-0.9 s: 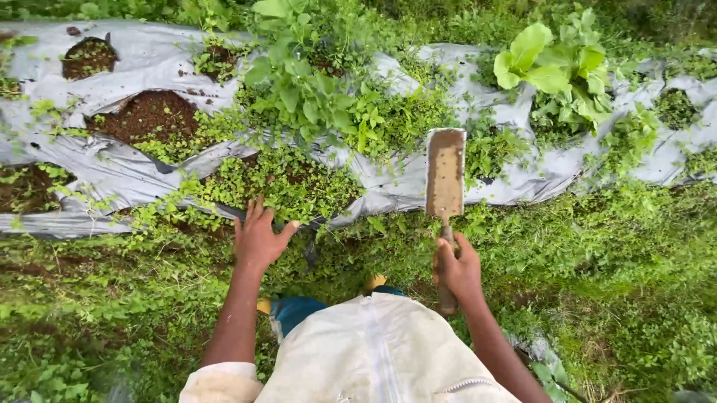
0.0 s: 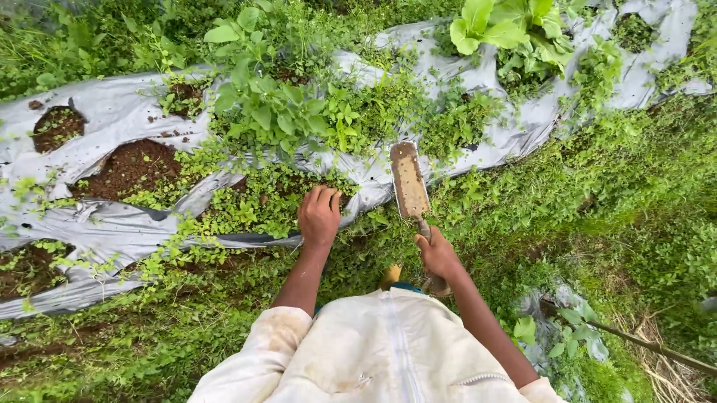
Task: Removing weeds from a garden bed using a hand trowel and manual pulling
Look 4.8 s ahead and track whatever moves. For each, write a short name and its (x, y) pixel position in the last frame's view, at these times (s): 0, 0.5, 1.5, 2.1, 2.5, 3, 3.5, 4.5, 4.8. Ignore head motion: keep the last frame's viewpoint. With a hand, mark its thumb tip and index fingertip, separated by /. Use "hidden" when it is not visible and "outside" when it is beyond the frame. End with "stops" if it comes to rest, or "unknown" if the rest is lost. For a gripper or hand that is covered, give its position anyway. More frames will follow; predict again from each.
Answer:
hand trowel with wooden handle: (417, 213) (415, 213) (414, 214) (414, 213) (415, 212) (412, 212) (410, 197) (437, 110) (441, 59)
left hand: (340, 192)/(334, 192) (342, 197)/(337, 181) (353, 199)/(344, 179) (309, 194)/(308, 189) (336, 191)/(325, 193) (287, 202)/(265, 196) (274, 212)/(271, 204) (293, 193)/(255, 190) (285, 195)/(263, 195)
right hand: (416, 237)/(420, 238) (415, 239)/(419, 238) (416, 238)/(418, 240) (415, 240)/(417, 242) (415, 238)/(416, 241) (416, 235)/(413, 238) (415, 216)/(415, 221) (436, 136)/(439, 120) (436, 86)/(446, 67)

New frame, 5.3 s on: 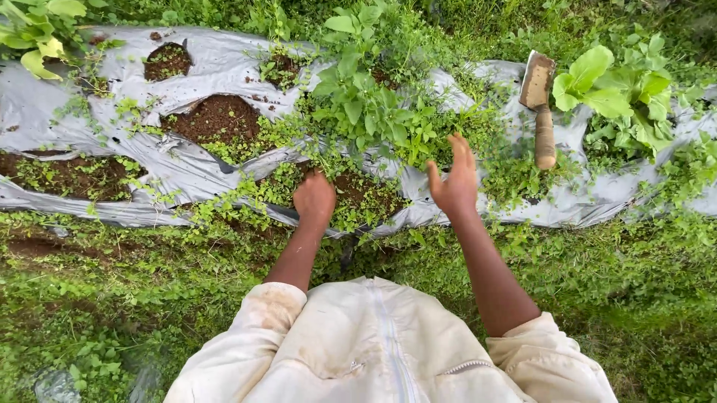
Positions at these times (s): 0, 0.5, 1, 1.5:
clump of small green weeds: (324, 166) (260, 193) (213, 308) (229, 378)
left hand: (331, 187)/(319, 183) (281, 199)/(287, 219) (230, 311)/(231, 328) (245, 371)/(239, 388)
right hand: (431, 163)/(449, 137) (386, 194)/(409, 168) (359, 210)/(370, 183) (323, 206)/(334, 202)

